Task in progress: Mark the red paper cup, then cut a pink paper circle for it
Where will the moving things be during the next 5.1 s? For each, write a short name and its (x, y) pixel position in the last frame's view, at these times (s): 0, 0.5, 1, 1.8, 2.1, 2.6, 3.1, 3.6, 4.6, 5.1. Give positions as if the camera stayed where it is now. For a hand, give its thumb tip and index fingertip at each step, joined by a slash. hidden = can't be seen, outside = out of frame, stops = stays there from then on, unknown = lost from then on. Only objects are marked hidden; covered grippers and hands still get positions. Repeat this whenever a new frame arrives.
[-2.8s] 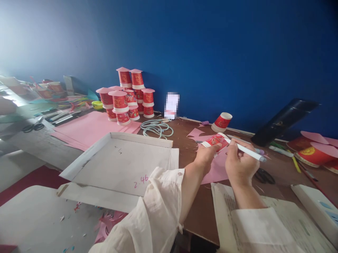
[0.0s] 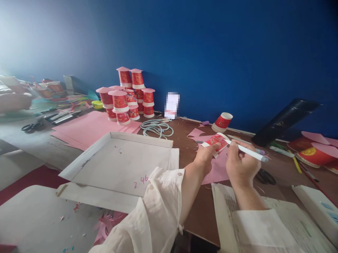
left hand: (222, 143)/(219, 143) (219, 142)/(217, 142) (220, 142)/(218, 142) (217, 141)/(216, 141) (216, 138)/(216, 139) (220, 142)/(216, 140) stops

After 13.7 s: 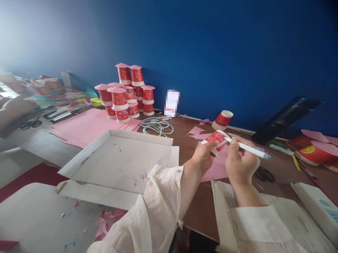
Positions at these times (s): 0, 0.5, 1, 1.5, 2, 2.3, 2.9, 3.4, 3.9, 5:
white marker pen: (248, 148) (247, 148) (244, 150) (241, 150) (240, 147) (238, 149) (243, 148) (243, 149) (246, 148) (241, 147)
left hand: (220, 141)/(216, 138) (220, 141)/(217, 139) (221, 139)/(220, 136) (233, 142)/(231, 138) (218, 137)/(217, 135) stops
right hand: (234, 140)/(232, 139) (234, 140)/(232, 139) (235, 136)/(232, 136) (233, 135)/(226, 137) (237, 139)/(237, 133) (234, 140)/(227, 135) (233, 141)/(230, 137) (233, 141)/(229, 139) (236, 140)/(232, 137) (231, 141)/(226, 139)

